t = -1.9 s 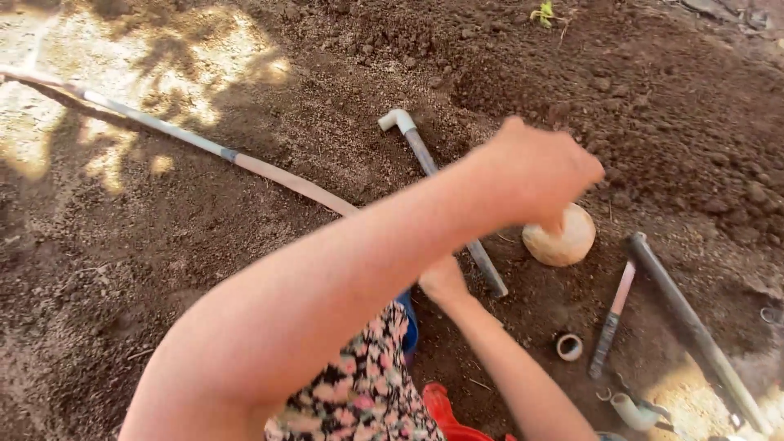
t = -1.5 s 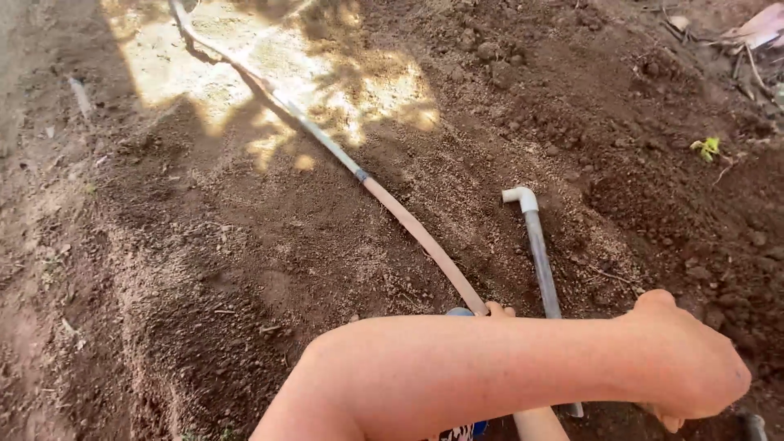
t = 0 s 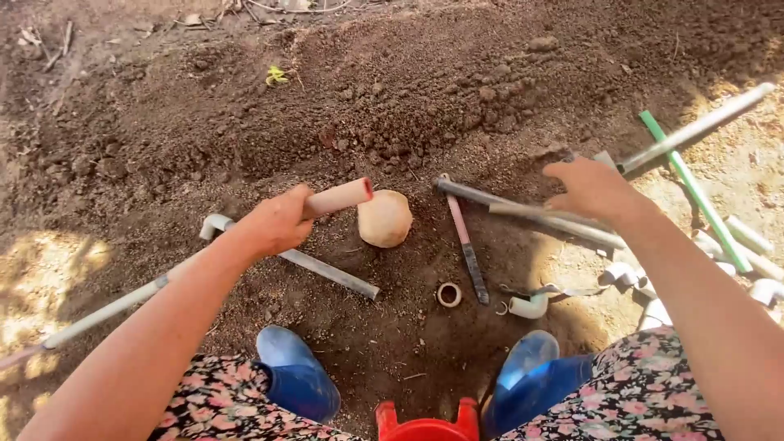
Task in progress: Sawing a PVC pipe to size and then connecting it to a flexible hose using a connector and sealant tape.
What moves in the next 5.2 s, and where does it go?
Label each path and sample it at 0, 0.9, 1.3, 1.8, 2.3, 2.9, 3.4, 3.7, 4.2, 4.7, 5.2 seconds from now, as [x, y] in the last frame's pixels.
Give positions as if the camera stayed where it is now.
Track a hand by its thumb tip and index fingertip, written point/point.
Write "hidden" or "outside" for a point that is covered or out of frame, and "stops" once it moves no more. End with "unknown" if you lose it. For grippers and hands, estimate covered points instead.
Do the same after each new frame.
long jointed pipe with pinkish hose end: [174, 274] [287, 229] [364, 172] [395, 189] [370, 192] [376, 208] [373, 210] [371, 214] [374, 216] [371, 192] [389, 189]
short beige PVC pipe: [545, 214] [520, 341] stops
black rubber sealing strip: [160, 282] [312, 219] [346, 185] [372, 201] [349, 206] [357, 219] [357, 219] [356, 223] [358, 227] [355, 208] [370, 203]
left hand: [311, 230]/[310, 208] [321, 252]/[325, 207] [357, 188]/[364, 191] [393, 206]/[395, 177] [381, 218]/[375, 220] [398, 232]/[399, 193] [389, 211]/[387, 191] [386, 203]/[387, 199] [380, 199]/[381, 197] [395, 216]/[386, 185] [402, 212]/[390, 183]
right hand: [548, 204]/[540, 178] [610, 15]/[573, 32] [547, 81]/[542, 81] [431, 150]/[429, 167] [411, 198]/[427, 209] [407, 165]/[412, 182] [412, 163]/[419, 185] [411, 166]/[419, 188] [408, 168]/[414, 185] [408, 173]/[405, 182] [416, 201]/[409, 197]

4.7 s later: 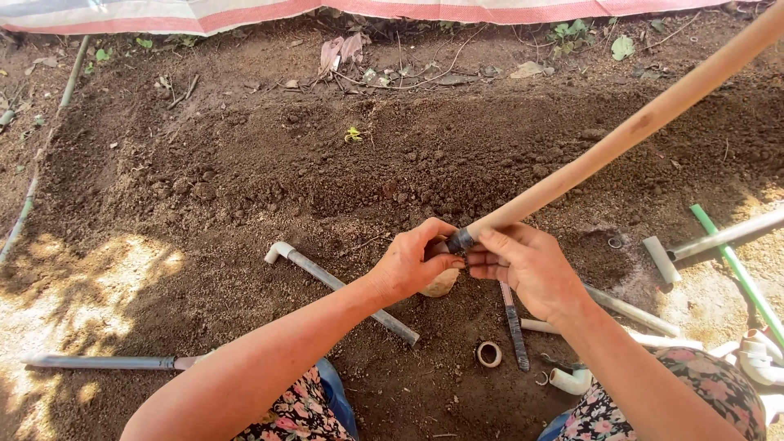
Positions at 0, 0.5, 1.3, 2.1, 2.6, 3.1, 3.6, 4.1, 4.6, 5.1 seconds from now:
left hand: [458, 262]/[453, 235] [465, 260]/[457, 233] [462, 256]/[454, 226] [460, 251]/[462, 222] [463, 252]/[465, 221] [464, 248]/[462, 222] [462, 246]/[459, 220] [460, 243]/[456, 220] [455, 245]/[450, 226] [456, 247]/[445, 225]
right hand: [480, 226]/[473, 234] [480, 251]/[473, 247] [482, 251]/[471, 238] [485, 241]/[486, 240] [485, 242]/[492, 221] [487, 249]/[488, 229] [479, 237]/[474, 239] [472, 238]/[476, 240] [471, 251]/[471, 254] [471, 244]/[464, 248]

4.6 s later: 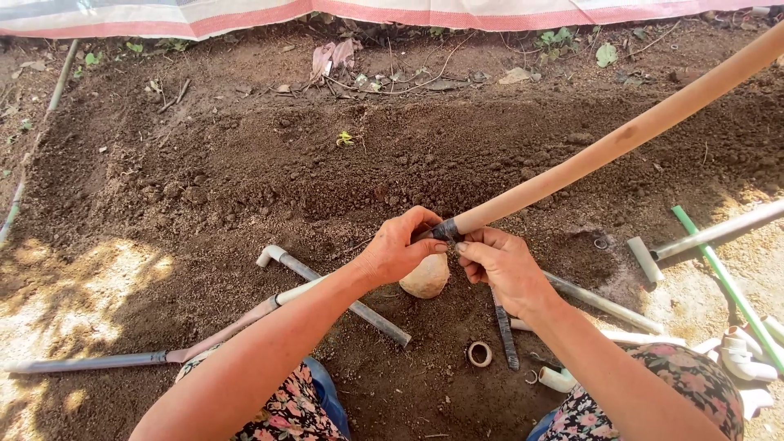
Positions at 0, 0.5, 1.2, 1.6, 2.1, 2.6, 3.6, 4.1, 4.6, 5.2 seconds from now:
long jointed pipe with pinkish hose end: [463, 223] [460, 220] [467, 223] [467, 223] [467, 222] [462, 222] [451, 224] [465, 261] [473, 287] [461, 257]
black rubber sealing strip: [446, 230] [445, 228] [452, 233] [451, 232] [450, 231] [444, 230] [445, 240] [450, 256] [455, 275] [443, 253]
left hand: [444, 244]/[438, 225] [444, 246]/[434, 225] [452, 250]/[441, 230] [452, 249]/[440, 229] [453, 247]/[442, 227] [443, 245]/[437, 225] [429, 237]/[432, 231] [439, 274]/[439, 273] [451, 315]/[472, 279] [437, 289]/[459, 239]
right hand: [459, 249]/[459, 252] [459, 243]/[453, 246] [457, 243]/[459, 242] [454, 245]/[459, 243] [454, 250]/[459, 245] [461, 224]/[454, 244] [447, 265]/[451, 270] [459, 233]/[459, 247] [454, 254]/[465, 245] [443, 315]/[441, 321]

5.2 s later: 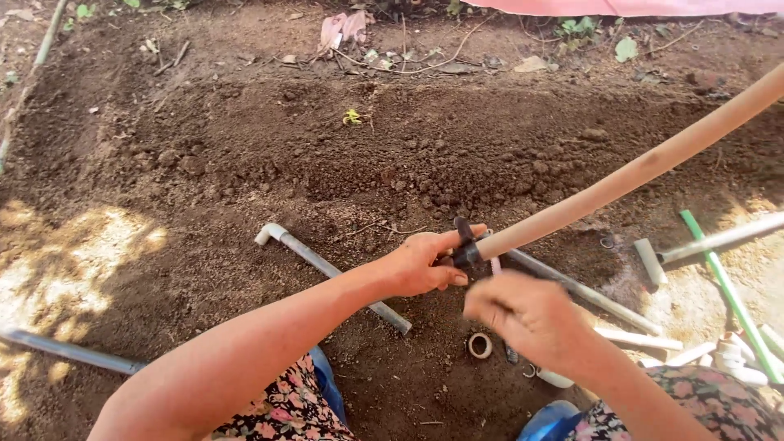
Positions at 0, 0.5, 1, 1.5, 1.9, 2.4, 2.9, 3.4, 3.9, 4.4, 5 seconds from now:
long jointed pipe with pinkish hose end: [485, 249] [506, 287] [488, 238] [450, 190] [482, 252] [494, 294] [493, 283] [482, 246] [518, 304] [517, 304] [501, 260]
black rubber sealing strip: [466, 243] [491, 282] [472, 248] [447, 219] [464, 251] [470, 275] [473, 279] [464, 249] [492, 272] [500, 259] [471, 278]
left hand: [458, 280]/[483, 229] [489, 321]/[500, 269] [466, 271]/[467, 244] [427, 213]/[432, 197] [456, 271]/[460, 254] [467, 310]/[466, 283] [478, 301]/[475, 258] [466, 269]/[452, 227] [500, 331]/[509, 286] [496, 330]/[505, 287] [466, 280]/[465, 267]
right hand: [471, 308]/[468, 315] [501, 296]/[490, 258] [466, 290]/[466, 283] [470, 275]/[460, 269] [478, 260]/[462, 249] [466, 291]/[447, 262] [466, 279]/[443, 257] [472, 278]/[478, 259] [503, 247]/[508, 215] [499, 252]/[497, 219] [474, 321]/[464, 311]

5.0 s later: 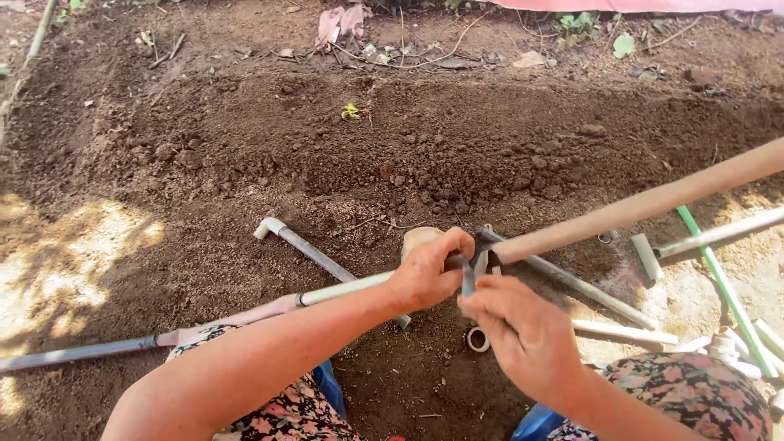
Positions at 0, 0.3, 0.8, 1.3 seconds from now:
long jointed pipe with pinkish hose end: [501, 254] [463, 195] [419, 163] [428, 181]
black rubber sealing strip: [473, 269] [470, 252] [442, 209] [452, 251]
left hand: [466, 273]/[466, 260] [441, 223]/[441, 206] [400, 188]/[398, 184] [408, 204]/[404, 197]
right hand: [475, 312]/[466, 302] [471, 338]/[466, 321] [505, 318]/[458, 284] [492, 338]/[450, 312]

